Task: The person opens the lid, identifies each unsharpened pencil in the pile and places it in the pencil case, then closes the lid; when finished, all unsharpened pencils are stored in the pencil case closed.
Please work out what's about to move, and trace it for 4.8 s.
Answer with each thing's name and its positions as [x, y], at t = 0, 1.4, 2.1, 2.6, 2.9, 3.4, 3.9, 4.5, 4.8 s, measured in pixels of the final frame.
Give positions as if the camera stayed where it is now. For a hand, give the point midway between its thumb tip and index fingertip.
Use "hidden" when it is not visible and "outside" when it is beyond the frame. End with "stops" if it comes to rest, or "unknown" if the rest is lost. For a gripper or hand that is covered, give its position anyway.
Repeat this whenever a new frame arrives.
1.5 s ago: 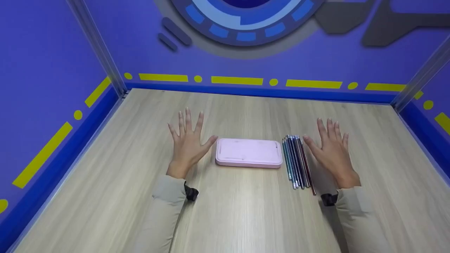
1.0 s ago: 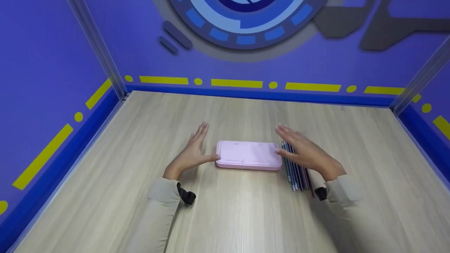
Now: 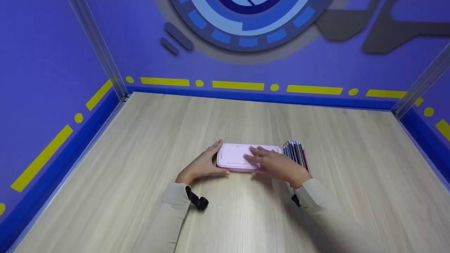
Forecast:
pink pencil case: [249, 157] [249, 158] [250, 157] [250, 157] [250, 157] [250, 155] [251, 151] [250, 147] [251, 147]
right hand: [251, 169] [253, 163] [259, 159] [279, 146] [280, 146] [281, 140] [286, 127] [288, 120] [286, 120]

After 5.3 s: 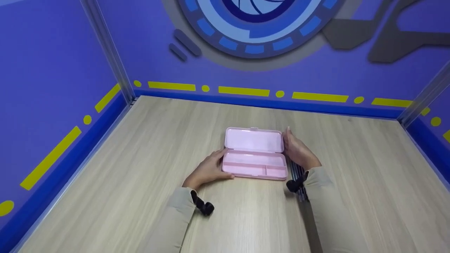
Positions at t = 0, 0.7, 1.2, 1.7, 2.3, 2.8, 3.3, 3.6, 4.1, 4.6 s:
right hand: [287, 133] [289, 131] [291, 134] [300, 142] [312, 157] [315, 169] [314, 172] [314, 171] [315, 169] [314, 167]

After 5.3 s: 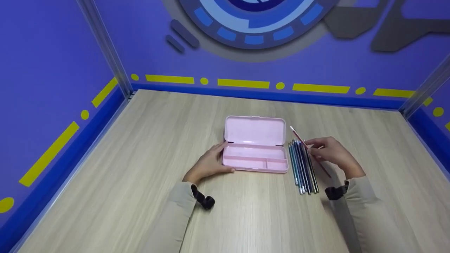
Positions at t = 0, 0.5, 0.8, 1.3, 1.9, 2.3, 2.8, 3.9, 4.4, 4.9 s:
red pencil: [311, 152] [298, 146] [288, 142] [274, 142] [260, 143] [256, 148] stops
right hand: [309, 150] [296, 145] [288, 143] [273, 143] [261, 145] [257, 150] [260, 150] [298, 147] [308, 151] [311, 159]

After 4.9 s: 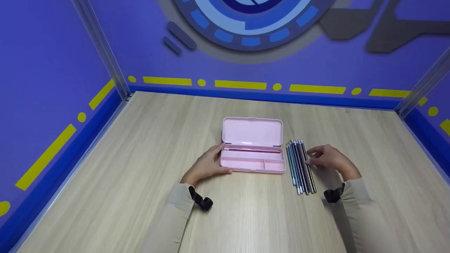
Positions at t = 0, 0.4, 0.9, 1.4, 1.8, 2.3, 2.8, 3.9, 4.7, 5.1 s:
black pencil: [309, 167] [310, 165] [311, 164] [313, 164] [312, 163] [310, 157] [301, 148] [262, 142] [253, 148] [253, 149]
right hand: [308, 159] [308, 159] [308, 158] [310, 158] [309, 157] [308, 153] [299, 145] [262, 144] [253, 150] [255, 151]

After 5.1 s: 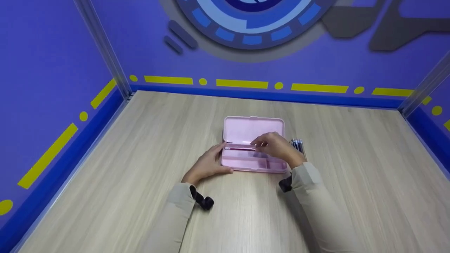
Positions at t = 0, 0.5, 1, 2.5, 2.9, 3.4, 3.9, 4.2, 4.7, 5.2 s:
yellow pencil: hidden hidden hidden [310, 163] [312, 163] [312, 164] [314, 164] [310, 156] [293, 145] [269, 141]
right hand: [256, 150] [267, 147] [288, 144] [310, 158] [311, 157] [309, 160] [310, 160] [308, 155] [291, 144] [269, 142]

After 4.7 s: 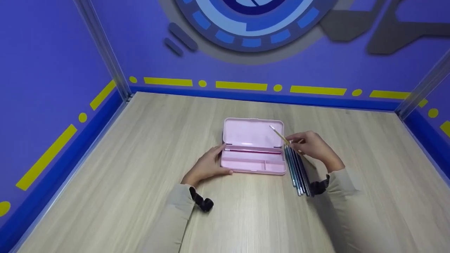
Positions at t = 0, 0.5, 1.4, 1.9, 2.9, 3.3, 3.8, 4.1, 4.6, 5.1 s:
yellow pencil: [292, 146] [268, 143] [255, 147] [254, 154] stops
dark gray pencil: hidden hidden hidden hidden hidden [305, 169] [305, 169] [304, 167] [307, 167] [295, 147]
right hand: [291, 145] [268, 143] [255, 149] [260, 148] [288, 149] [305, 155] [306, 162] [304, 161] [305, 161] [289, 144]

